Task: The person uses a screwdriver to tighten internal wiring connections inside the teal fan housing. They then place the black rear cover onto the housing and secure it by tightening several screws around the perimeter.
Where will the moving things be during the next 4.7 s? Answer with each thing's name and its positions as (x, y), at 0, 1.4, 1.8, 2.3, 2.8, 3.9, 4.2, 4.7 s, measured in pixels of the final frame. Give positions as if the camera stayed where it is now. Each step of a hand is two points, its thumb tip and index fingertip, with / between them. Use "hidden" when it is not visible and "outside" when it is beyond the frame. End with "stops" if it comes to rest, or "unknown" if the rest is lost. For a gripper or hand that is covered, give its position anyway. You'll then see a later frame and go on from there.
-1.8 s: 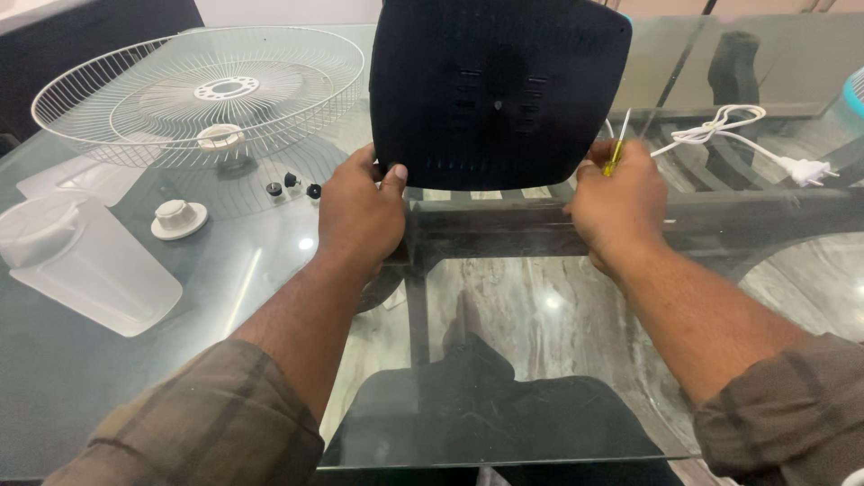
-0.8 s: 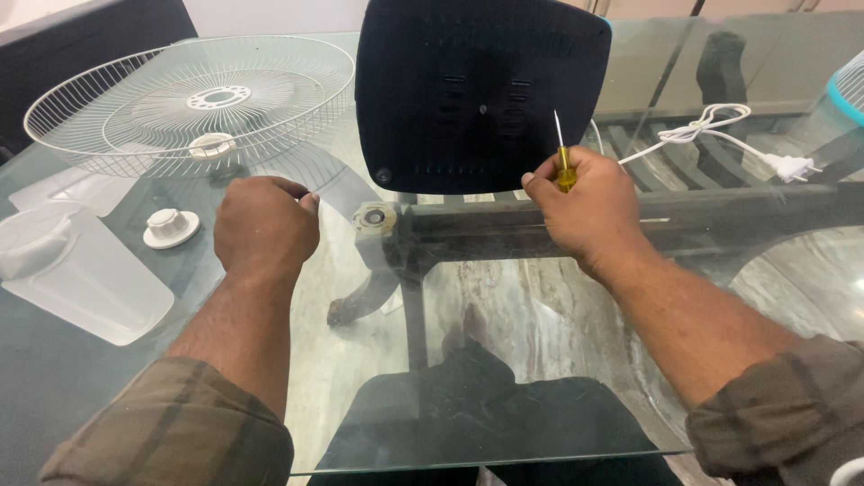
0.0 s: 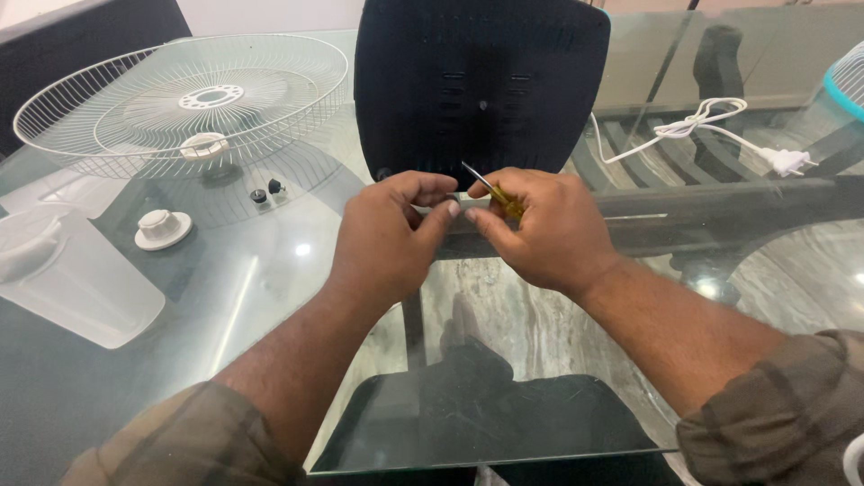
yellow-handled screwdriver: (497, 194) (489, 212) (484, 226) (620, 180) (579, 156) (555, 168) (558, 165) (550, 168)
teal fan base with black cover: (482, 94) (482, 94) (482, 94) (482, 94) (456, 94) (457, 96) (457, 96) (448, 90)
black rubber foot with screw: (455, 203) (457, 223) (458, 224) (614, 142) (544, 166) (535, 183) (534, 180) (526, 180)
left hand: (451, 207)/(448, 187) (449, 213)/(457, 219) (447, 212)/(453, 223) (390, 188)/(332, 150) (395, 195)/(322, 149) (398, 190)/(343, 145) (397, 191)/(343, 149) (440, 202)/(424, 179)
right hand: (470, 213)/(477, 200) (461, 228)/(461, 213) (468, 232)/(475, 220) (609, 147)/(606, 148) (542, 174)/(557, 172) (536, 194)/(542, 188) (538, 189)/(561, 191) (526, 189)/(546, 189)

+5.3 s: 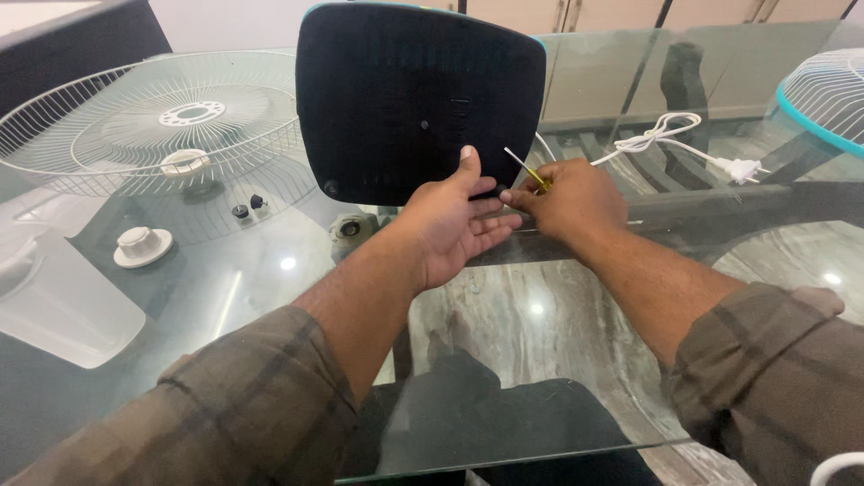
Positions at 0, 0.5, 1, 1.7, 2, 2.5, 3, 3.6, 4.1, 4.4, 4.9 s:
yellow-handled screwdriver: (531, 171) (531, 171) (527, 176) (525, 176) (543, 167) (526, 236) (530, 236) (528, 238) (528, 237) (528, 238) (521, 238)
left hand: (465, 151)/(492, 186) (466, 147)/(491, 187) (473, 157)/(492, 180) (488, 167)/(498, 177) (491, 164)/(504, 174) (491, 166)/(510, 186) (493, 165)/(512, 183) (492, 167)/(503, 177) (492, 165)/(499, 178) (494, 167)/(507, 182) (560, 290)/(519, 220)
right hand: (500, 199)/(526, 203) (501, 198)/(530, 207) (502, 200)/(527, 204) (505, 199)/(526, 200) (521, 188)/(553, 178) (513, 218)/(521, 214) (524, 207)/(512, 228) (525, 206)/(511, 231) (518, 208)/(506, 230) stops

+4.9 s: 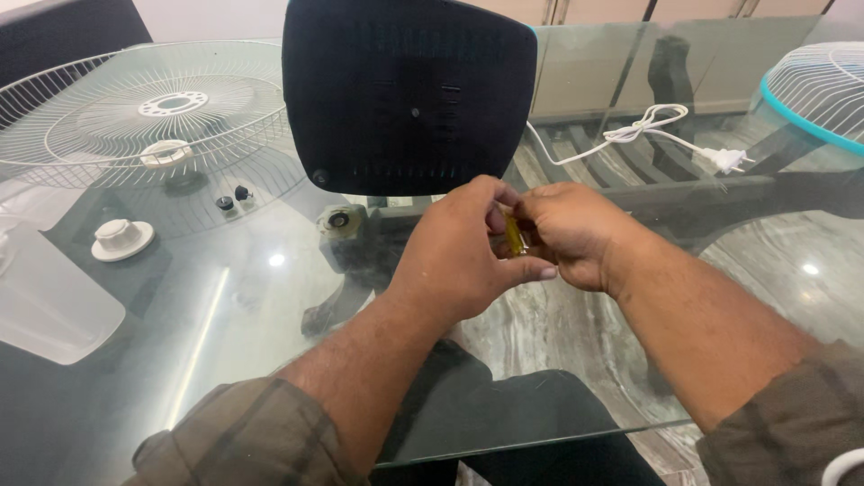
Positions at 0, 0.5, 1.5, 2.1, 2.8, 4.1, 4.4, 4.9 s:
left hand: (551, 279)/(510, 210) (541, 274)/(513, 236) (536, 277)/(503, 227) (521, 278)/(518, 223) (522, 268)/(505, 222) (527, 274)/(510, 228) (526, 271)/(498, 215) (528, 274)/(511, 236)
right hand: (513, 202)/(493, 217) (503, 200)/(499, 215) (504, 205)/(493, 215) (504, 202)/(496, 215) (501, 199)/(495, 212) (510, 199)/(495, 209) (499, 196)/(500, 210) (514, 201)/(515, 198)

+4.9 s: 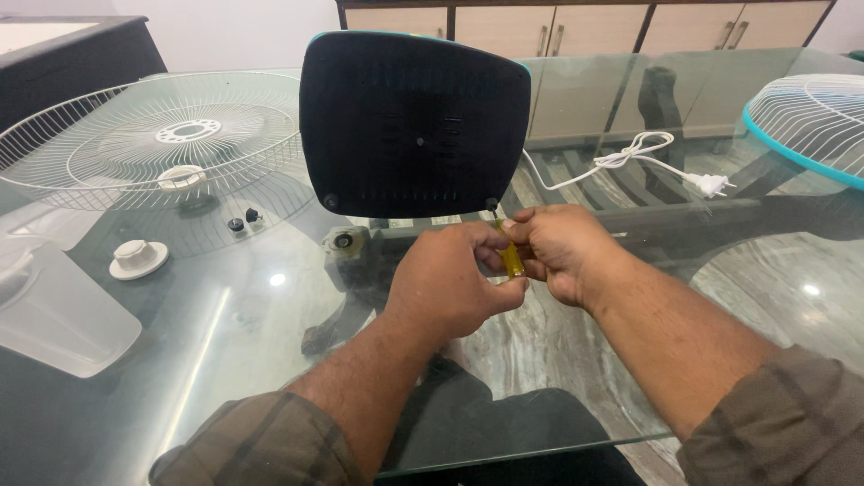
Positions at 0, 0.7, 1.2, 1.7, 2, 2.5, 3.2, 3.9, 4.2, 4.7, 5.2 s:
left hand: (521, 292)/(506, 256) (519, 290)/(502, 251) (517, 282)/(504, 245) (522, 281)/(509, 243) (523, 279)/(501, 246) (533, 285)/(505, 256) (527, 286)/(506, 254) (527, 276)/(513, 236) (526, 274)/(508, 240) (531, 279)/(506, 248) (529, 270)/(515, 233)
right hand: (508, 223)/(510, 221) (503, 225)/(498, 232) (496, 226)/(497, 232) (505, 219)/(500, 229) (503, 210)/(496, 230) (509, 214)/(496, 234) (497, 221)/(492, 228) stops

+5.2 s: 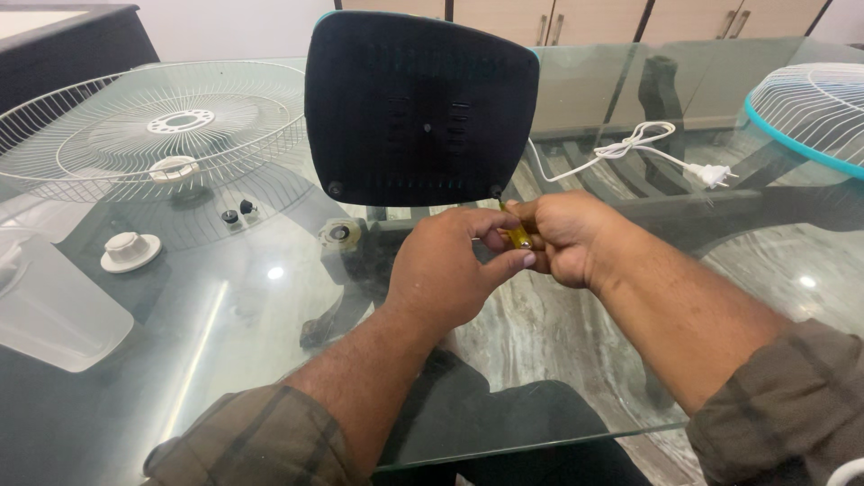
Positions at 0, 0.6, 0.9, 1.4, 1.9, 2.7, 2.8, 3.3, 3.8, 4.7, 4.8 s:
yellow-handled screwdriver: (514, 229) (529, 228) (516, 206) (546, 186) (506, 214) (503, 215) (517, 201) (502, 224) (500, 227) (556, 202) (560, 203)
black rubber foot with screw: (229, 216) (229, 216) (229, 216) (229, 216) (228, 213) (226, 209) (226, 208) (428, 218) (464, 236) (516, 193) (520, 193)
left hand: (529, 262)/(515, 225) (537, 269)/(531, 226) (529, 270)/(517, 250) (513, 250)/(513, 237) (317, 161)/(306, 154) (228, 205)/(222, 208) (224, 200)/(223, 206) (418, 210)/(421, 218) (457, 221)/(464, 232) (323, 176)/(255, 151) (342, 186)/(269, 158)
right hand: (512, 202)/(498, 218) (520, 201)/(506, 213) (501, 206)/(498, 219) (523, 195)/(538, 196) (485, 235)/(506, 241) (485, 234)/(502, 240) (500, 218)/(509, 233) (479, 229)/(475, 194) (465, 236)/(464, 225) (520, 197)/(518, 196) (523, 196)/(520, 199)

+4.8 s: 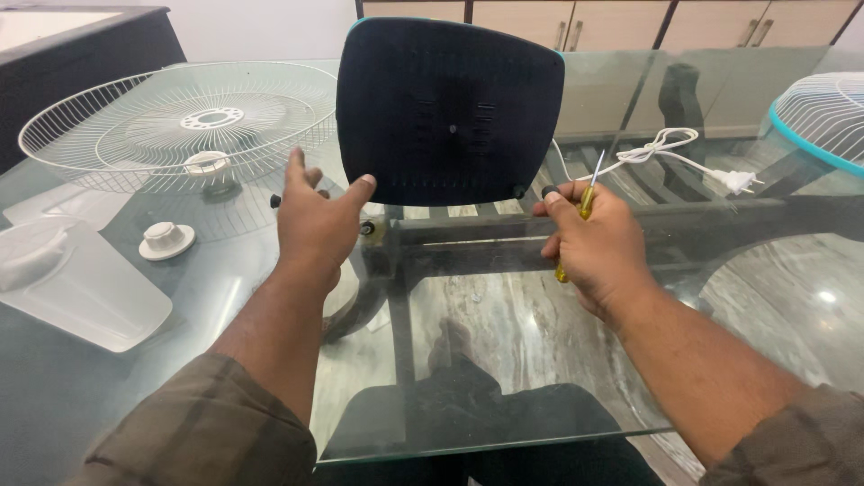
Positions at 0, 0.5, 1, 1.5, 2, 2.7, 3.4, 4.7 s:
yellow-handled screwdriver: (586, 204) (599, 207) (601, 173) (591, 171) (587, 168) (597, 167) (585, 171) (587, 170)
black rubber foot with screw: (549, 192) (573, 184) (571, 149) (559, 151) (554, 155) (565, 154) (552, 159) (551, 159)
left hand: (371, 182)/(300, 154) (392, 202)/(370, 173) (402, 194)/(356, 165) (397, 199)/(355, 160) (387, 200)/(360, 165) (377, 191)/(376, 177) (377, 192)/(368, 161) (373, 199)/(360, 160)
right hand: (549, 196)/(546, 199) (578, 188)/(571, 189) (575, 158)/(573, 158) (558, 160)/(559, 156) (550, 164)/(553, 162) (565, 161)/(564, 162) (552, 167)/(554, 166) (551, 168)/(555, 164)

